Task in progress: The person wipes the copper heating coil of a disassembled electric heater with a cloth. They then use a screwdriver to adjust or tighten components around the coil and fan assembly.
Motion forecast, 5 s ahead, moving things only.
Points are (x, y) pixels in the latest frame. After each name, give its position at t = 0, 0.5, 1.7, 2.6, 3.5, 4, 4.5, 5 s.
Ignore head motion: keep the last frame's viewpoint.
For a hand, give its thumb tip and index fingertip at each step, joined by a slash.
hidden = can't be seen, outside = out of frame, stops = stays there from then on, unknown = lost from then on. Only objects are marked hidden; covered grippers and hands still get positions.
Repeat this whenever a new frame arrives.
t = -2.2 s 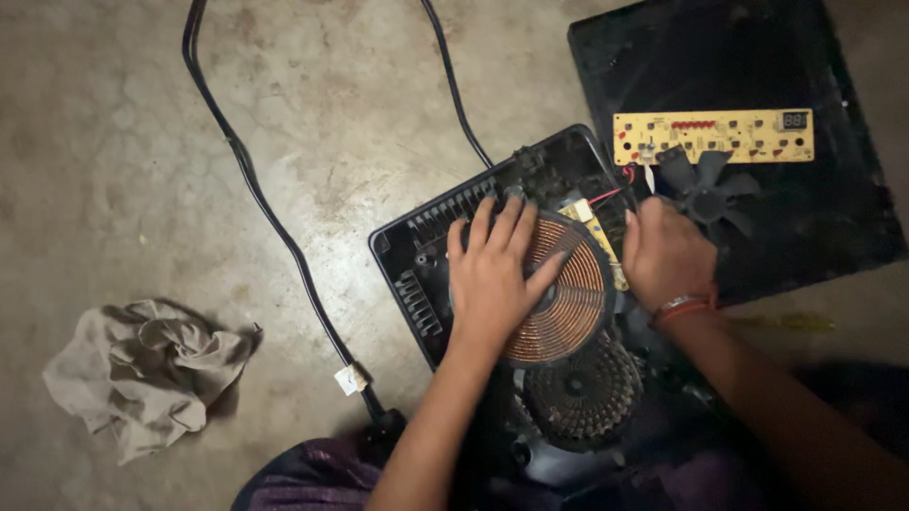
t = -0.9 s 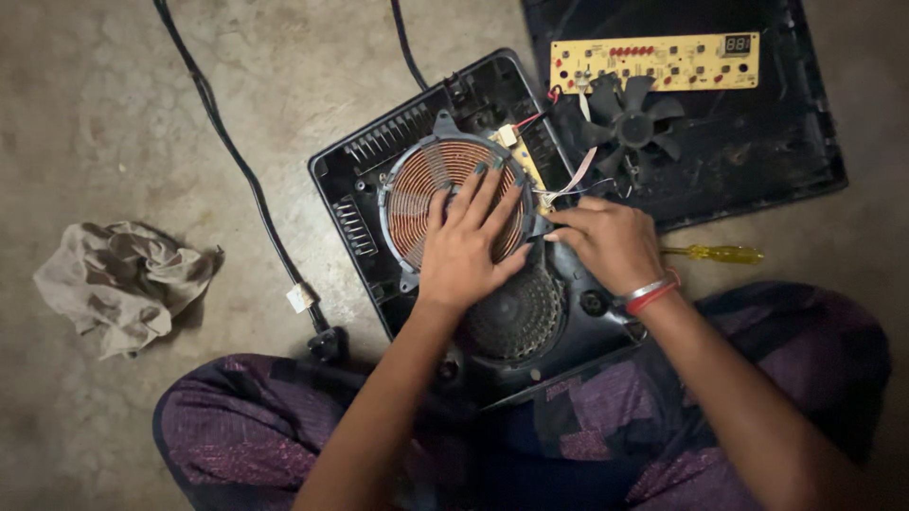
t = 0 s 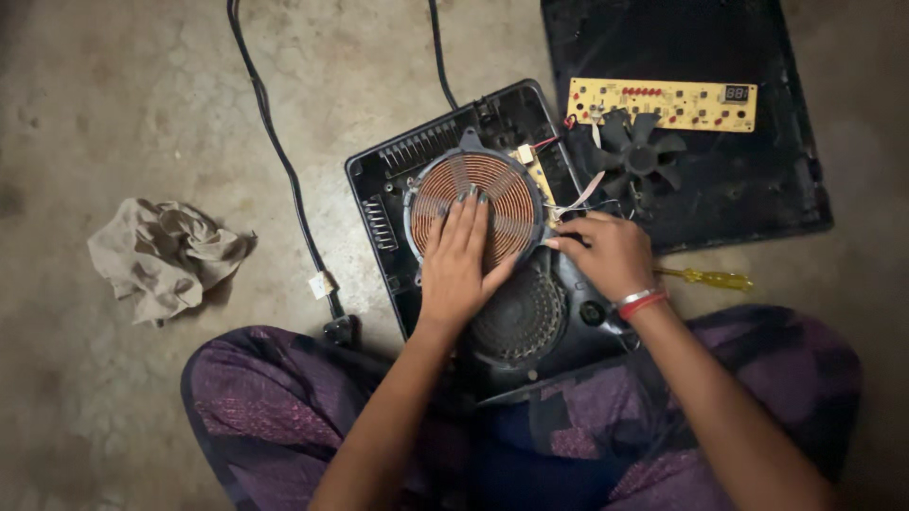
left hand: (514, 255)/(478, 200) (516, 252)/(477, 201) (521, 252)/(490, 188) (538, 252)/(523, 199) (446, 277)/(410, 239) (423, 288)/(408, 272) (412, 293)/(408, 278) (439, 237)/(409, 214)
right hand: (549, 242)/(561, 229) (550, 241)/(562, 228) (570, 233)/(576, 221) (551, 245)/(553, 230) stops

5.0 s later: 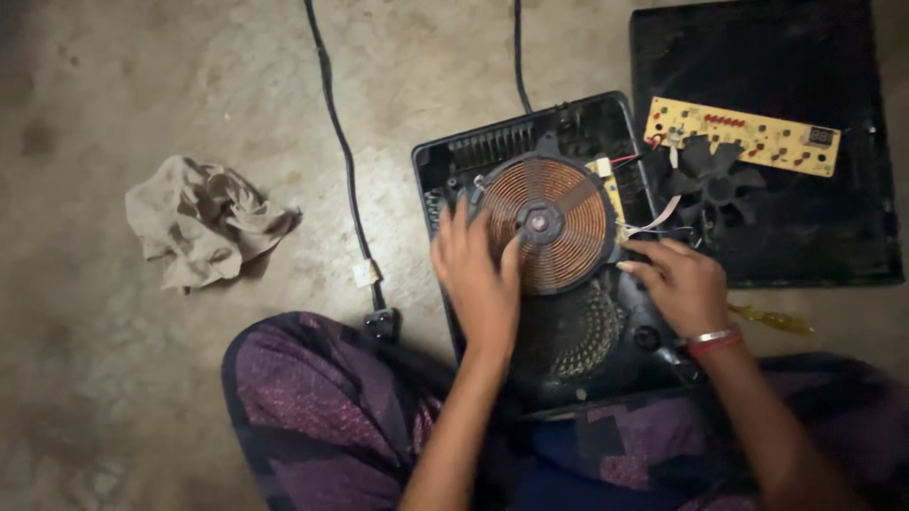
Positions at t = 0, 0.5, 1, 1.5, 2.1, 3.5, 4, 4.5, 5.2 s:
round copper heating coil: (541, 223) (536, 194) (519, 162) (514, 159) (533, 195) (535, 201) (527, 197) (526, 200) (555, 212)
bunch of small screws: hidden hidden hidden hidden hidden hidden (703, 233) (705, 228) (676, 270)
left hand: (516, 242)/(488, 212) (563, 204)/(530, 135) (558, 205)/(523, 132) (554, 204)/(522, 136) (567, 201)/(528, 132) (559, 176)/(495, 103) (558, 168)/(504, 95) (560, 168)/(505, 95) (614, 255)/(642, 261)
right hand: (622, 267)/(629, 240) (632, 168)/(640, 146) (564, 167)/(558, 142) (563, 167)/(557, 145) (578, 167)/(580, 147) (701, 224)/(692, 208) (732, 206)/(700, 203) (730, 209)/(699, 198) (673, 276)/(655, 243)

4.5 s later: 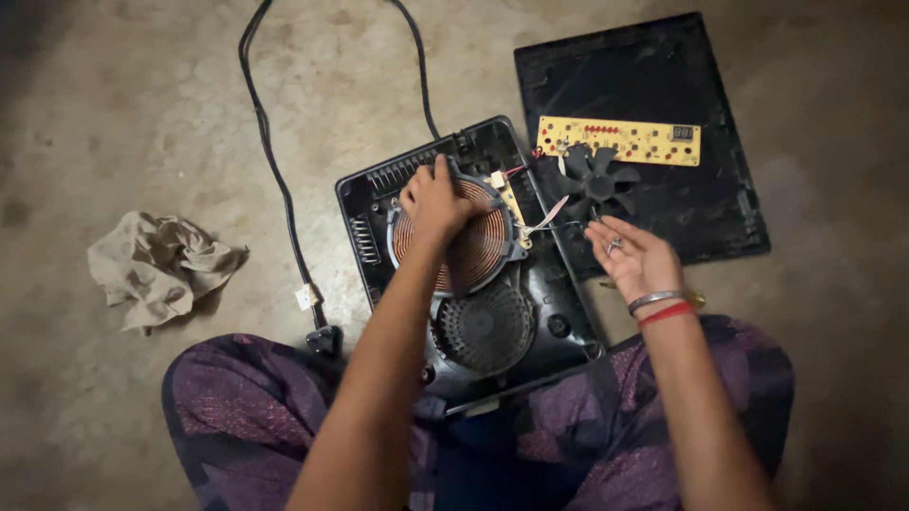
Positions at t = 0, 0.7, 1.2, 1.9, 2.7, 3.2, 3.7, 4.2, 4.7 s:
bunch of small screws: (614, 246) (579, 279) (518, 302) hidden hidden (476, 302) hidden hidden hidden
single small silver screw: hidden hidden hidden hidden (535, 288) (555, 275) (575, 270) (593, 268) (566, 250)
left hand: (488, 209)/(437, 156) (532, 273)/(558, 277) (514, 277)/(534, 282) (518, 283)/(532, 276) (508, 292)/(532, 281) (474, 307)/(495, 271) (422, 284)/(438, 291) (441, 273)/(447, 264) (446, 275)/(458, 267)
right hand: (627, 227)/(606, 222) (576, 284)/(561, 259) (534, 316)/(514, 297) (527, 315)/(514, 294) (541, 289)/(539, 280) (569, 280)/(561, 266) (590, 275)/(581, 264) (601, 272)/(600, 261) (572, 255)/(573, 246)

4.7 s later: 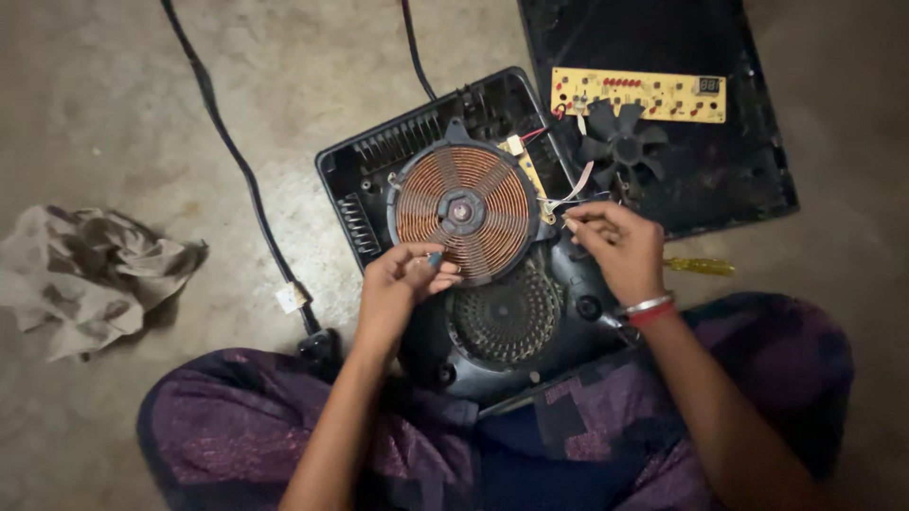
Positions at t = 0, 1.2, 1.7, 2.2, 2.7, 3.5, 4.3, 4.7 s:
single small silver screw: (565, 219) (545, 229) (547, 228) (546, 233) stops
right hand: (573, 225)/(572, 214) (551, 235)/(553, 209) (554, 233)/(554, 210) (553, 239)/(554, 201) (553, 237)/(554, 225) stops

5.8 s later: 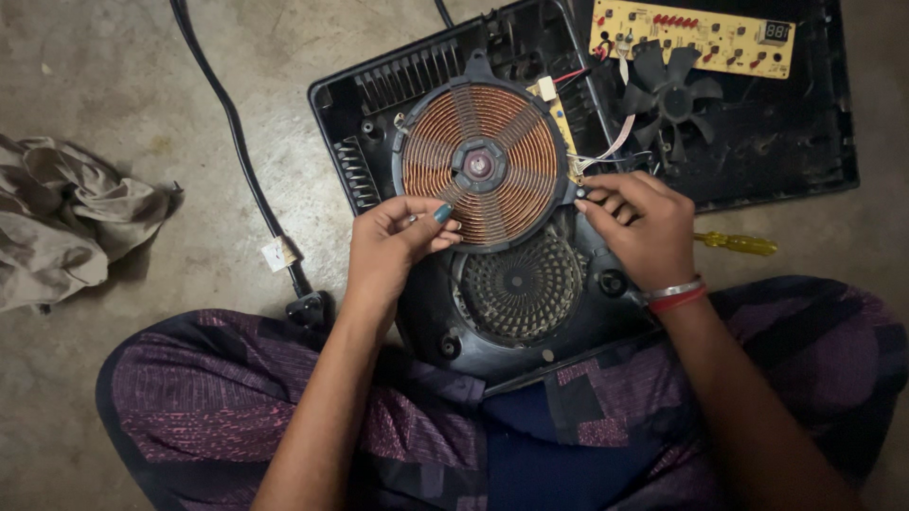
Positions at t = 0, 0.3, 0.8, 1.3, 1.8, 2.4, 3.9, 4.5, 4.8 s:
right hand: (584, 204)/(589, 178) (585, 199)/(585, 182) (584, 203)/(585, 177) (587, 195)/(589, 184) (586, 203)/(587, 189) (589, 198)/(589, 185) (587, 197)/(591, 183) (605, 178)/(636, 158) (651, 165)/(670, 159)

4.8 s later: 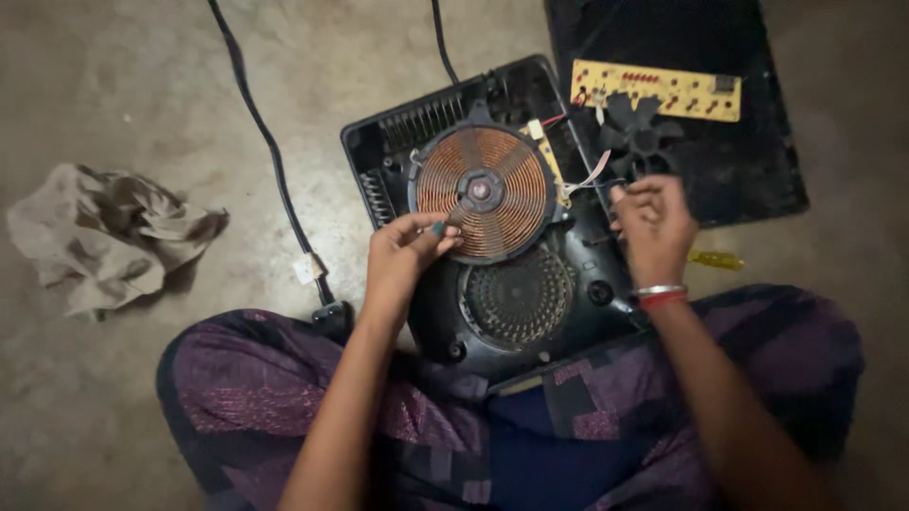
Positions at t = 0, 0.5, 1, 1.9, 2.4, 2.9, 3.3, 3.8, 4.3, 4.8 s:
single small silver screw: (563, 216) (563, 217) (565, 215) (561, 217) (568, 208) (600, 209) (605, 214) (581, 204) (574, 195) (576, 191)
left hand: (436, 231)/(446, 218) (434, 232)/(443, 221) (435, 231)/(444, 221) (434, 230)/(442, 221) (433, 227)/(445, 213) (421, 211)/(423, 205) (421, 210)/(428, 202) (428, 215)/(434, 198) stops
right hand: (617, 191)/(633, 187) (569, 222)/(572, 206) (568, 220)/(573, 208) (563, 227)/(568, 204) (575, 215)/(581, 195) (602, 218)/(609, 205) (609, 222)/(612, 211) (586, 214)/(587, 197) (580, 201)/(584, 189) (580, 196)/(584, 190)

